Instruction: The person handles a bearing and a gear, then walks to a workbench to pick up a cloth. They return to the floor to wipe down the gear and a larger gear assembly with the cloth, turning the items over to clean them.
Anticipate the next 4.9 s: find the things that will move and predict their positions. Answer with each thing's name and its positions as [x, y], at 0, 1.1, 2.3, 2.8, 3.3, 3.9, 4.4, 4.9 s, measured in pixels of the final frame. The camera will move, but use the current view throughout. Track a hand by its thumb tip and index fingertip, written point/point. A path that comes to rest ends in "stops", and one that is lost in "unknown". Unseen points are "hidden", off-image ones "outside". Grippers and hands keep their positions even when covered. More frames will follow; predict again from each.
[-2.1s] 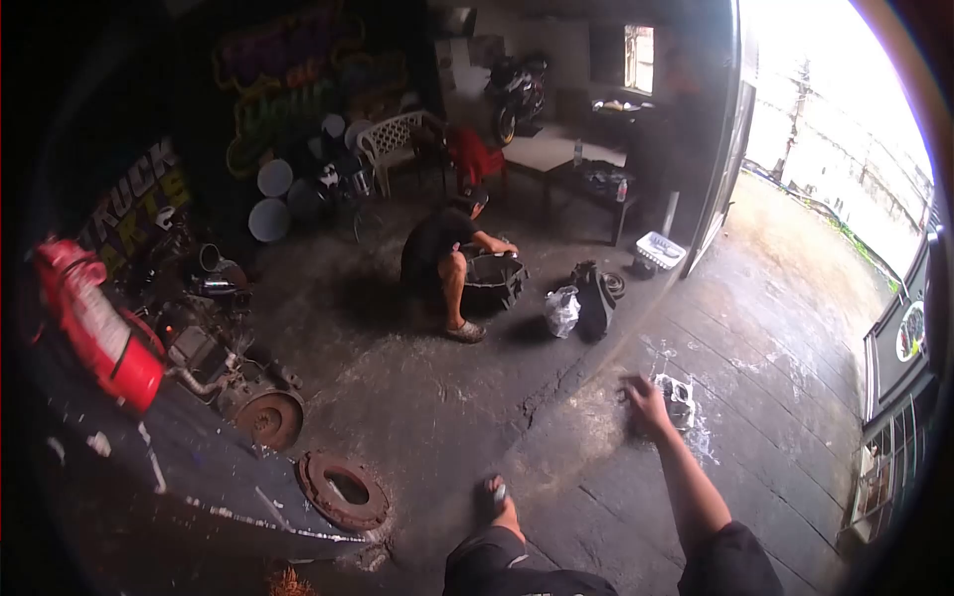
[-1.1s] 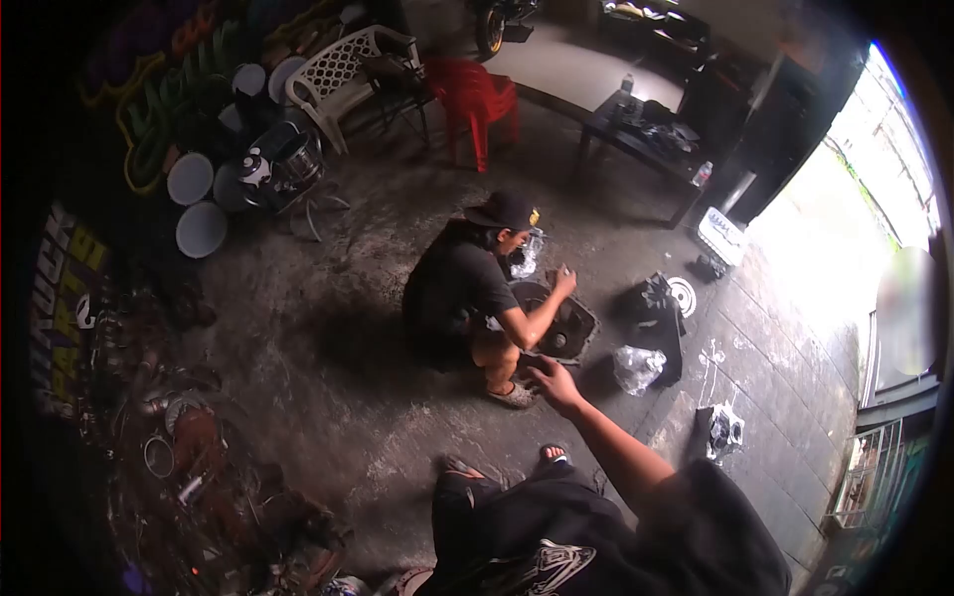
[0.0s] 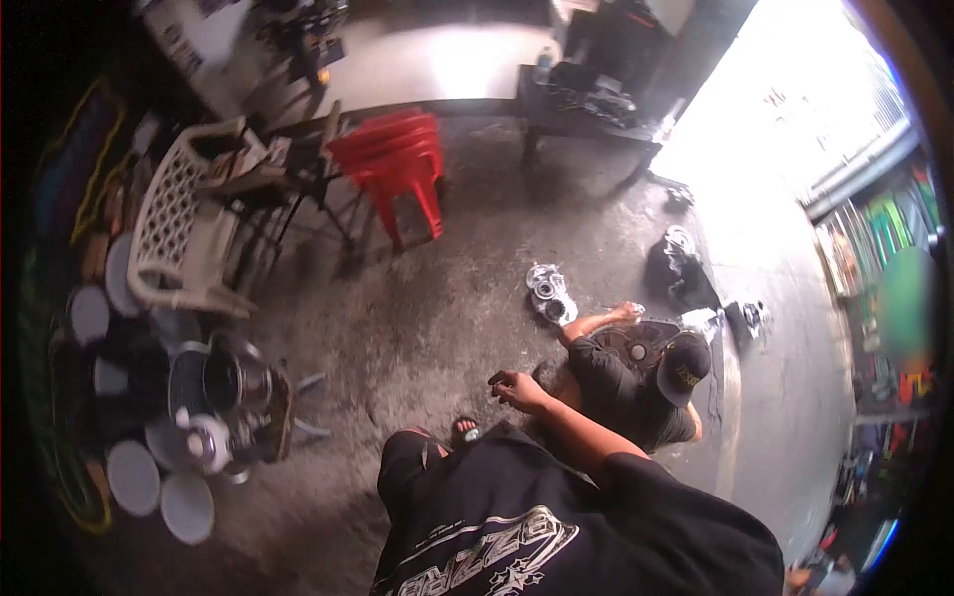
left hand: [405, 542]/[407, 544] [477, 174]/[478, 176] [535, 226]/[534, 227] [538, 286]/[549, 283] [539, 295]/[547, 290] [550, 285]/[554, 281] [552, 275]/[552, 280] [542, 294]/[541, 296]
right hand: [498, 387]/[493, 383] [586, 271]/[585, 273] [554, 274]/[553, 274] [535, 300]/[539, 300] [528, 317]/[531, 317] [533, 309]/[534, 308] [552, 292]/[554, 290] [542, 305]/[542, 302]

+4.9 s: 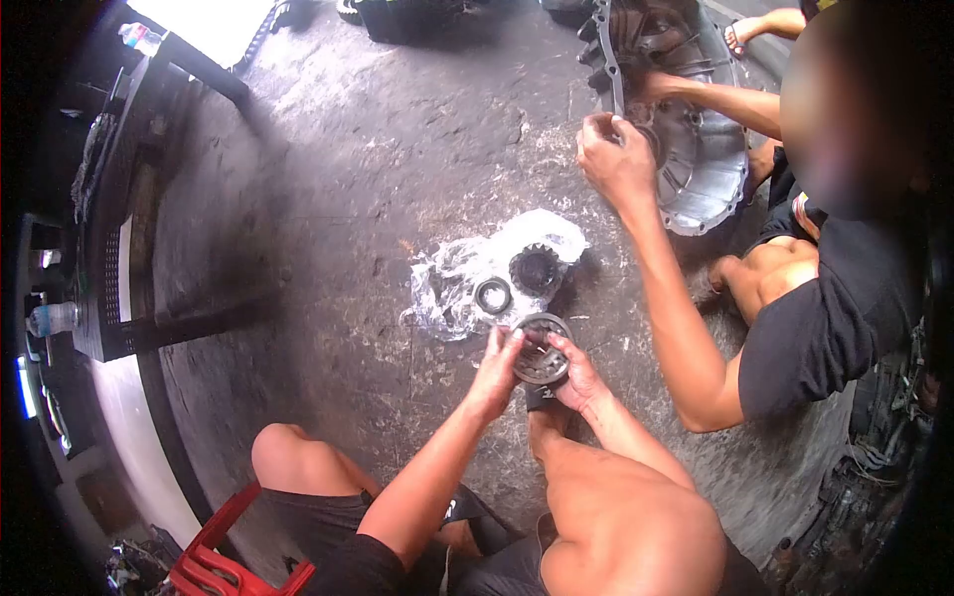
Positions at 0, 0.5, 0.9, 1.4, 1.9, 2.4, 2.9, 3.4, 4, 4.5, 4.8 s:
large steel roller bearing: [541, 349] [562, 357] [546, 348] [540, 337] [524, 339] [487, 349] [476, 350] [440, 352] [424, 361] [492, 360] [552, 366]
thin flat steel ring: hidden hidden hidden hidden hidden hidden hidden [481, 325] [460, 309] stops
left hand: [516, 332]/[515, 326] [464, 324]/[455, 283] [499, 315]/[497, 276] [500, 310]/[496, 278] [510, 338]/[499, 322] [466, 346]/[468, 346] [457, 347]/[457, 347] [427, 351]/[421, 354] [408, 360]/[406, 365] [469, 362]/[468, 349] [505, 347]/[490, 333]
right hand: [554, 336]/[535, 328] [581, 343]/[560, 330] [590, 313]/[541, 314] [583, 307]/[540, 298] [559, 307]/[522, 303] [515, 310]/[476, 326] [497, 314]/[464, 330] [486, 322]/[486, 314] [469, 304]/[463, 291] [525, 314]/[475, 323] [591, 328]/[541, 323]

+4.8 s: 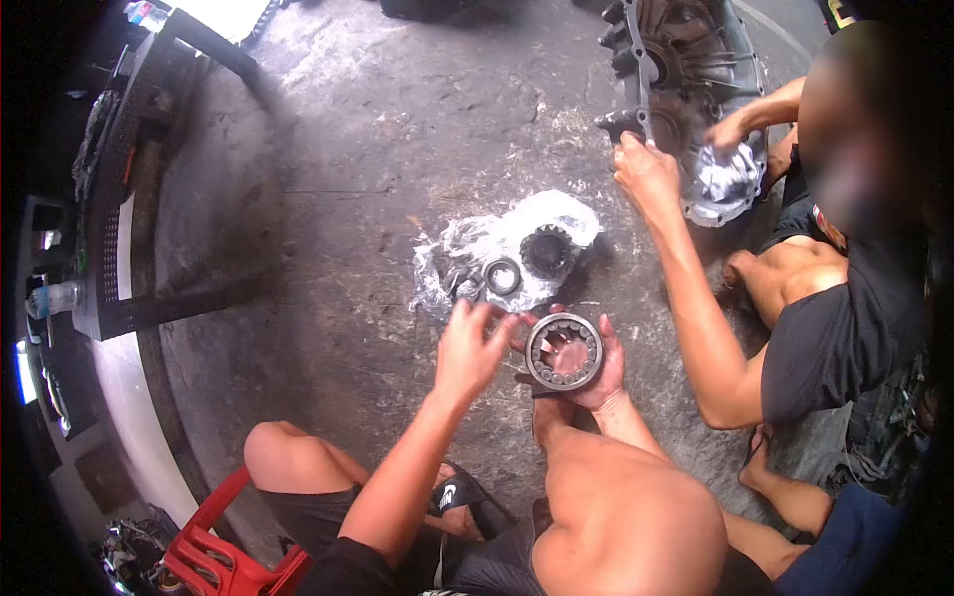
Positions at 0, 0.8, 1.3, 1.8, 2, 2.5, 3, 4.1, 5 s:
large steel roller bearing: [563, 352] [577, 330] [554, 317] [543, 304] [547, 307] [547, 311] [537, 321] [521, 331] [518, 335]
thick steel inner bearing ring: [504, 277] [492, 269] [490, 292] [534, 301] [537, 306] [540, 318] [526, 331] [510, 338] [511, 342]
left hand: [516, 330]/[500, 315] [502, 292]/[491, 254] [500, 317]/[487, 278] [552, 337]/[531, 319] [548, 344]/[534, 322] [554, 343]/[537, 282] [536, 361]/[541, 297] [515, 367]/[523, 312] [508, 378]/[523, 319]
right hand: [605, 314]/[554, 306] [613, 299]/[579, 291] [591, 283]/[549, 279] [586, 269]/[532, 261] [587, 271]/[535, 261] [587, 279]/[543, 266] [574, 286]/[530, 275] [547, 296]/[512, 287] [542, 297]/[508, 292]

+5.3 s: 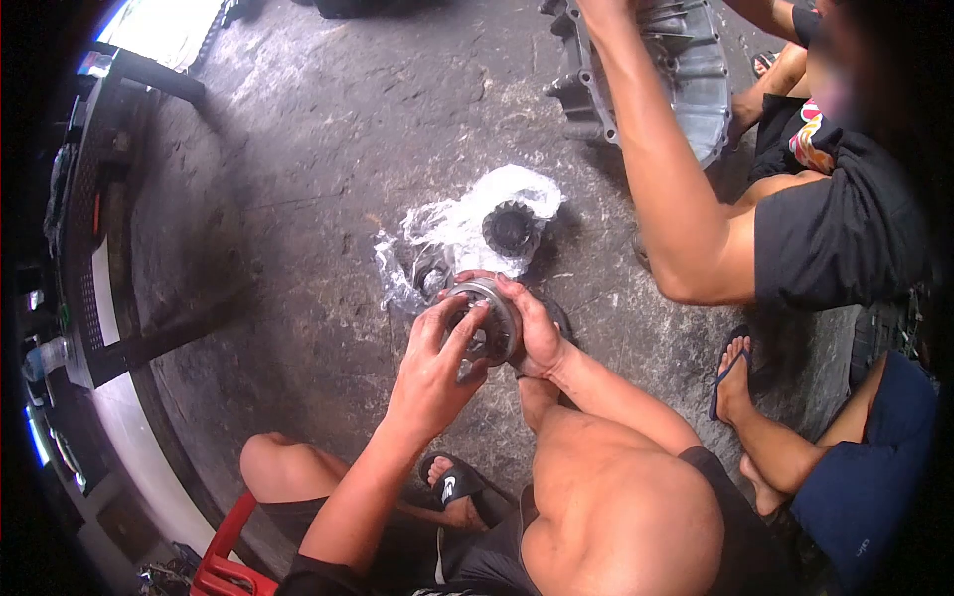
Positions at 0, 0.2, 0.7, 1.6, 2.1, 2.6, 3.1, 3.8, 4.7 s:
large steel roller bearing: [481, 323] [480, 326] [474, 328] [475, 326] [476, 327] [476, 324] [469, 319] [479, 317] [388, 343]
thick steel inner bearing ring: [471, 334] [469, 335] [461, 336] [461, 337] [463, 338] [468, 330] [466, 321] [473, 320] [388, 343]
left hand: [478, 366]/[483, 306] [479, 363]/[469, 302] [472, 362]/[459, 303] [480, 361]/[462, 302] [479, 364]/[469, 302] [478, 362]/[479, 324] [486, 343]/[482, 332] [500, 356]/[482, 329] [347, 357]/[374, 348]
right hand: [502, 278]/[466, 278] [502, 279]/[463, 278] [492, 280]/[449, 289] [492, 282]/[451, 287] [491, 282]/[450, 291] [496, 277]/[453, 286] [491, 278]/[452, 281] [493, 276]/[465, 276] [436, 281]/[428, 255]

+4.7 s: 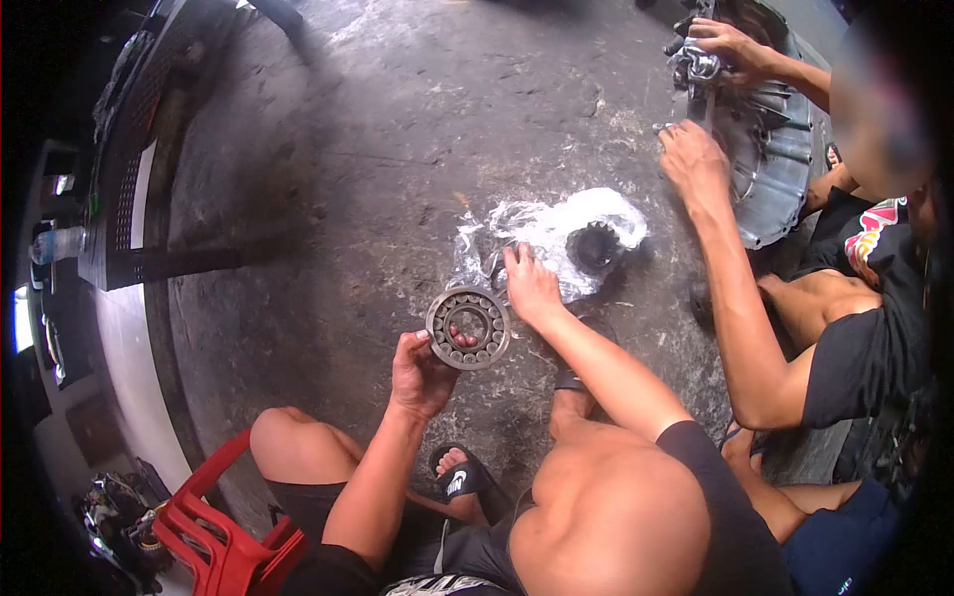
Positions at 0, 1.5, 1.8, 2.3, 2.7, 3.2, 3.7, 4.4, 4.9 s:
large steel roller bearing: [468, 328] [532, 326] [543, 340] [613, 359] [663, 395] [647, 373] [586, 297] [568, 282] [585, 279]
dark toothed gear: [593, 247] [593, 247] [593, 247] [593, 247] [598, 243] [573, 240] [530, 260] [536, 303] [544, 287]
thick steel inner bearing ring: [468, 328] [535, 326] [544, 343] [612, 361] [606, 343] [597, 320] [587, 296] hidden hidden
thin flat steel ring: [510, 268] [540, 323] [549, 340] [618, 360] [610, 341] [600, 317] [588, 292] hidden hidden
left hand: [421, 332]/[450, 329] [486, 327]/[519, 318] [536, 338]/[528, 319] [590, 318]/[577, 292] [605, 269]/[601, 259] [548, 218]/[565, 219] [539, 259]/[526, 252] [570, 310]/[543, 282] [564, 300]/[543, 287]
right hand: [513, 278]/[511, 251] [566, 319]/[559, 287] [561, 347]/[561, 323] [615, 369]/[618, 350] [655, 394]/[672, 385] [642, 374]/[653, 365] [600, 297]/[593, 298] [573, 288]/[563, 283] [570, 285]/[574, 278]

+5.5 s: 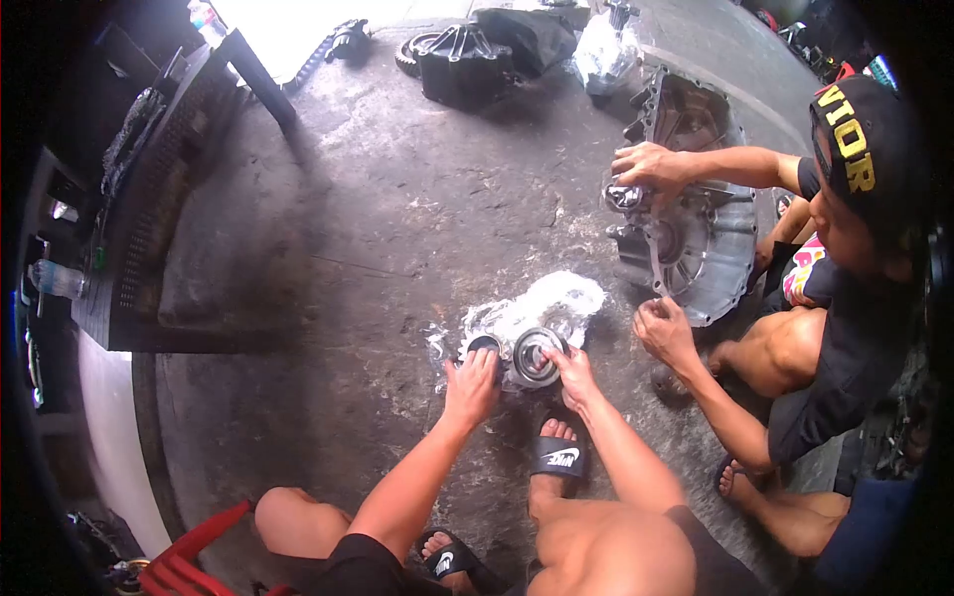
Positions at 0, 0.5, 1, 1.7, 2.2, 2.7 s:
large steel roller bearing: [538, 355] [549, 341] [615, 189] hidden hidden hidden
dark toothed gear: [481, 355] [493, 350] [527, 222] hidden hidden hidden
left hand: [497, 386]/[492, 355] [499, 386]/[505, 367] [276, 364]/[265, 300] unknown
right hand: [547, 349]/[545, 347] [557, 333]/[575, 329] [737, 353]/[721, 316] unknown

